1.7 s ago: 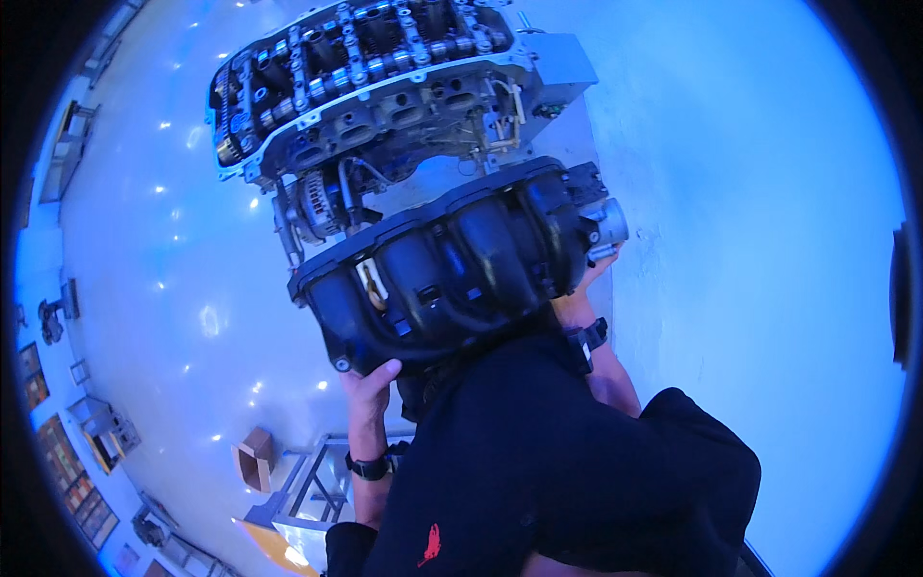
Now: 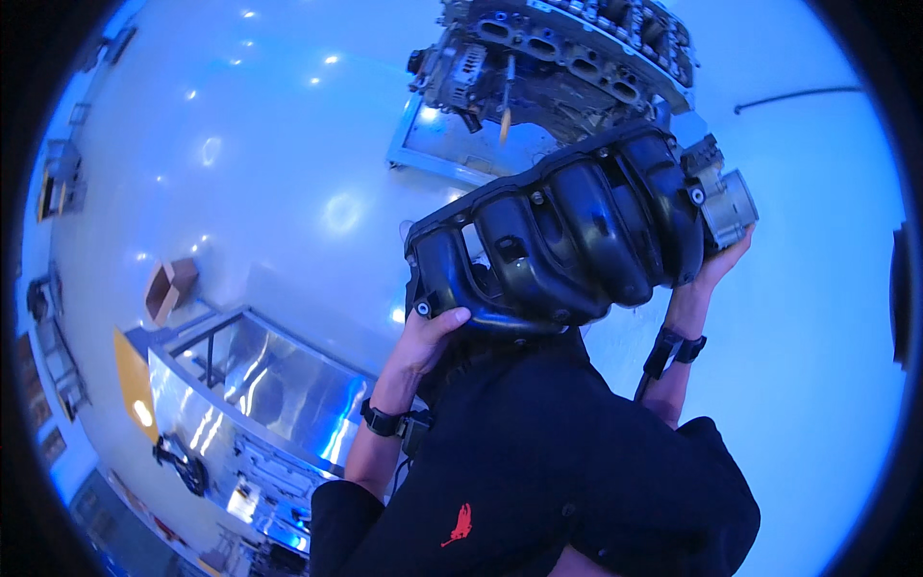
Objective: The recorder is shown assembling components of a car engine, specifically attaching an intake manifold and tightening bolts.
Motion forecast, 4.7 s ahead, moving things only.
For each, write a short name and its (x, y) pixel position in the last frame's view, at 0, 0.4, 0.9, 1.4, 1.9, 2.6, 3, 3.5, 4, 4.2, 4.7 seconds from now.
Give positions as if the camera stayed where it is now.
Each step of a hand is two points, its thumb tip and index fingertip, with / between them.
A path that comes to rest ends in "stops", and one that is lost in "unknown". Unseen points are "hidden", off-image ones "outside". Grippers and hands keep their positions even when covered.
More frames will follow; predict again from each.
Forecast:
black intake manifold with throttle body: (562, 238) (540, 298) (520, 290) hidden hidden (572, 176) (552, 146) (533, 185) (548, 162) (550, 187) (547, 154)
left hand: (467, 310)/(463, 270) (418, 372)/(451, 304) (414, 318)/(422, 265) (431, 220)/(438, 196) (504, 116)/(509, 86) (407, 96)/(410, 89) (429, 115)/(403, 69) (367, 144)/(420, 165) (451, 145)/(458, 137) (471, 166)/(472, 144) (479, 134)/(482, 115)

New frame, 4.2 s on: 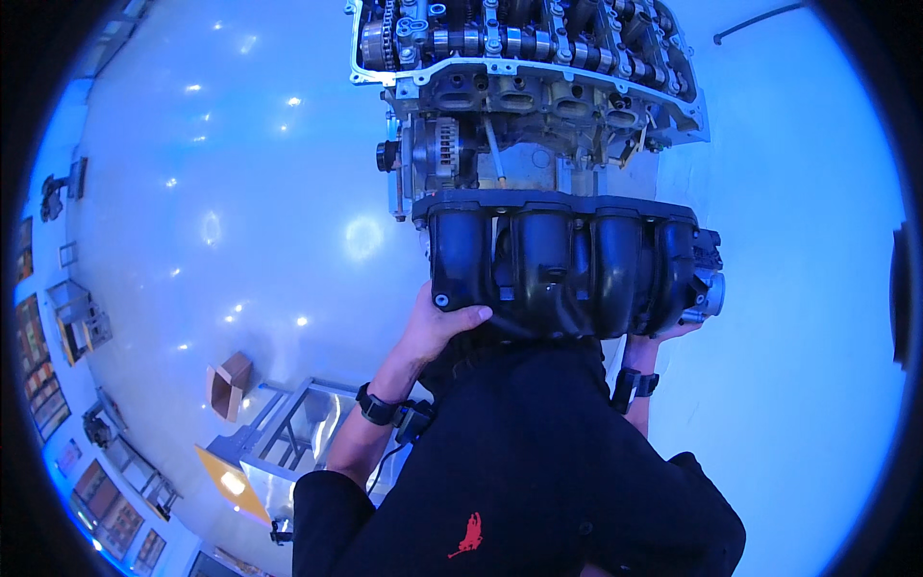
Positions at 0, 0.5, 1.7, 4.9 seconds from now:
black intake manifold with throttle body: (567, 267) (553, 224) (563, 177) (547, 181)
left hand: (488, 304)/(480, 264) (483, 253)/(477, 219) (496, 195)/(491, 177) (480, 204)/(475, 184)
right hand: (710, 299)/(695, 256) (684, 272)/(660, 230) (688, 236)/(662, 198) unknown

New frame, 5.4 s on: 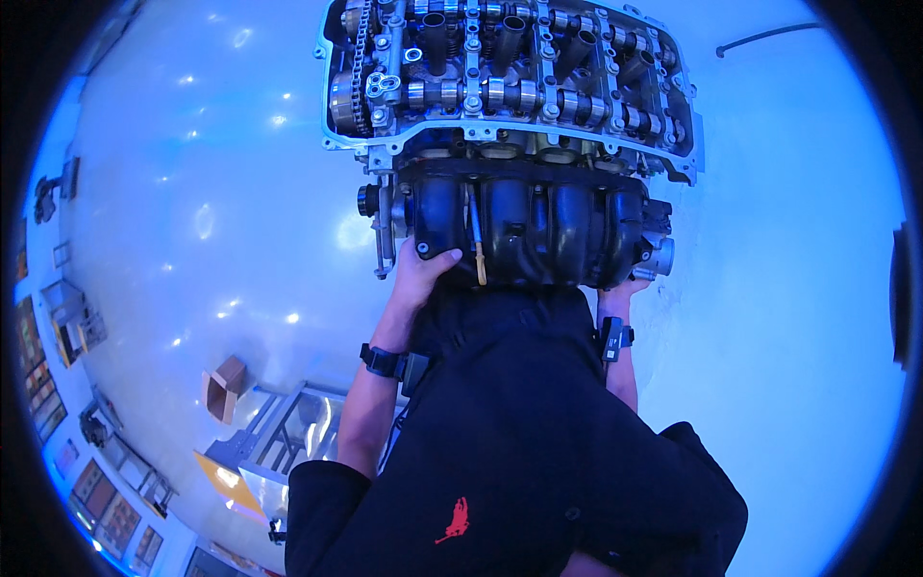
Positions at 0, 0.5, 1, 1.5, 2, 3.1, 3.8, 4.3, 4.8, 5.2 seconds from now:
black intake manifold with throttle body: (526, 228) (530, 221) (530, 222) (527, 220) (527, 220) (527, 194) (535, 197) stops
short hex-head bolt: hidden hidden hidden hidden hidden hidden (593, 360) (593, 360) (575, 357) (568, 343)
left hand: (459, 250)/(453, 229) (456, 237)/(450, 218) (454, 241)/(450, 221) (451, 239)/(445, 219) (448, 233)/(441, 211) (415, 193)/(420, 182) (407, 229)/(404, 217) (451, 375)/(443, 360) (464, 392)/(457, 387) (457, 389)/(453, 385)

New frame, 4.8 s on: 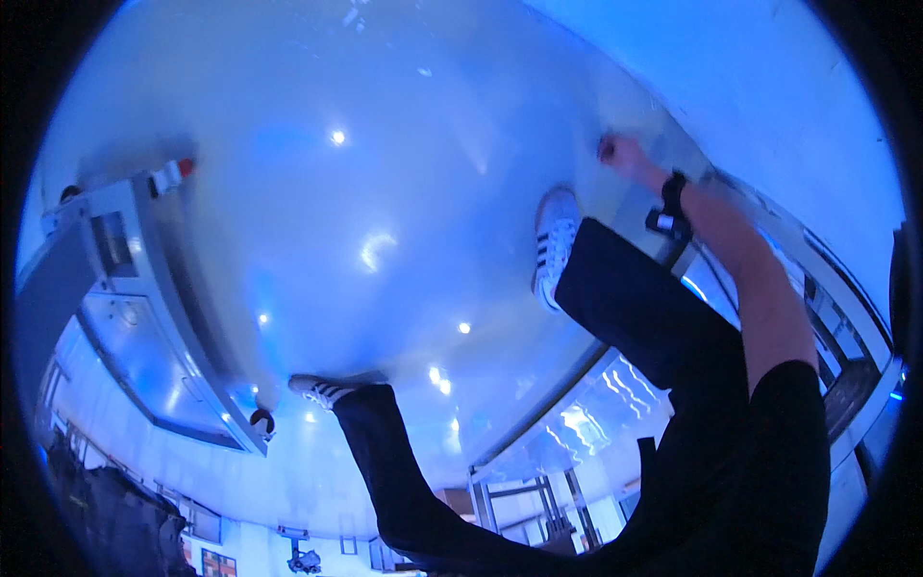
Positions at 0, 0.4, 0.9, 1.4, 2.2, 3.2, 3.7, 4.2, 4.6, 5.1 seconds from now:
short hex-head bolt: (601, 147) (560, 155) (578, 121) (558, 144) outside hidden hidden hidden hidden hidden
left hand: outside outside/(444, 576) (459, 566)/(452, 566) (469, 572)/(461, 571) (390, 576)/(386, 567) outside outside outside outside outside
right hand: (599, 158)/(598, 147) (567, 199)/(563, 174) (555, 118)/(577, 115) (554, 149)/(562, 141) outside unknown

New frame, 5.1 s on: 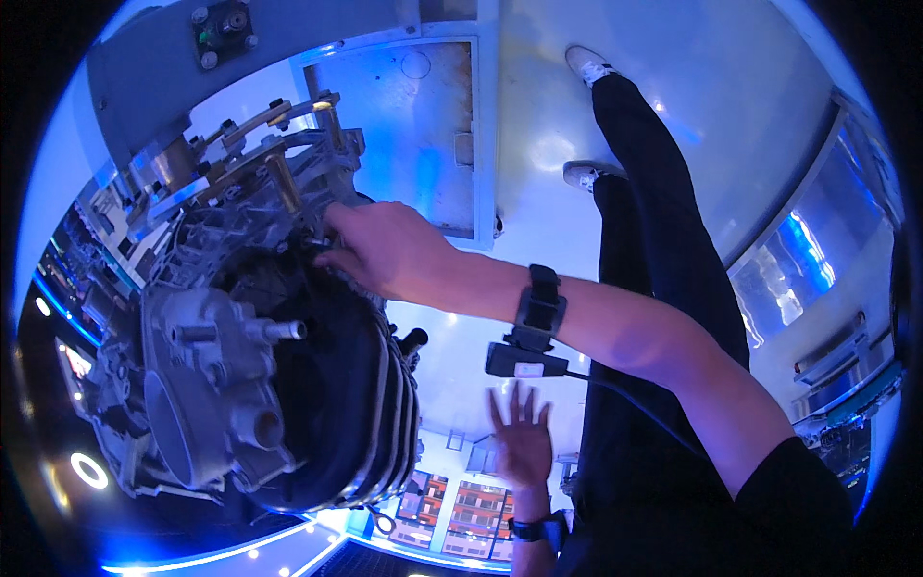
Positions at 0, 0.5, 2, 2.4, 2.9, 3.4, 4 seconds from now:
black intake manifold with throttle body: (320, 404) (334, 425) (327, 437) (329, 438) (326, 441) (328, 412) (311, 400)
short hex-head bolt: (323, 244) (311, 267) (303, 269) (309, 268) (307, 267) (323, 281) (317, 268)
left hand: (500, 445)/(492, 393) (395, 483)/(399, 415) (383, 485)/(390, 420) (390, 491)/(396, 424) (401, 465)/(402, 410) (384, 366)/(378, 335) (377, 353)/(369, 316)
right hand: (320, 264)/(329, 244) (330, 280)/(363, 269) (303, 288)/(341, 273) (306, 282)/(351, 283) (303, 284)/(334, 262) (331, 289)/(340, 282) (335, 281)/(331, 252)

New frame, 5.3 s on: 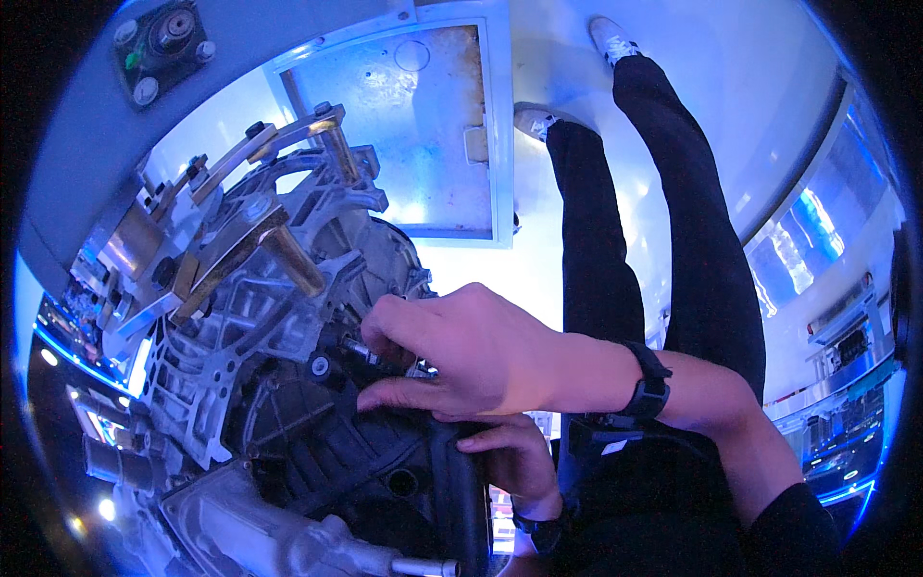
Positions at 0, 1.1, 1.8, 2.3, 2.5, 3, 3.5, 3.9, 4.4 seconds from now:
black intake manifold with throttle body: (375, 505) (363, 487) (353, 478) (355, 473) (353, 468) (340, 470) (315, 467) (254, 466) (281, 487)
short hex-head bolt: (363, 351) (385, 262) (293, 185) (303, 221) (320, 231) (326, 311) (303, 314) (302, 327) (312, 308)
left hand: (444, 419)/(429, 390) (438, 414)/(404, 400) (377, 262)/(337, 293) (263, 287)/(245, 313) (246, 286)/(235, 294) (248, 299)/(244, 296) (238, 268)/(216, 278) (227, 247)/(210, 262) (264, 244)/(226, 256)
right hand: (376, 382)/(394, 342) (405, 289)/(381, 255) (325, 177)/(289, 144) (333, 220)/(286, 184) (347, 230)/(305, 199) (352, 280)/(329, 284) (338, 297)/(358, 259) (327, 320)/(324, 286) (339, 279)/(324, 250)

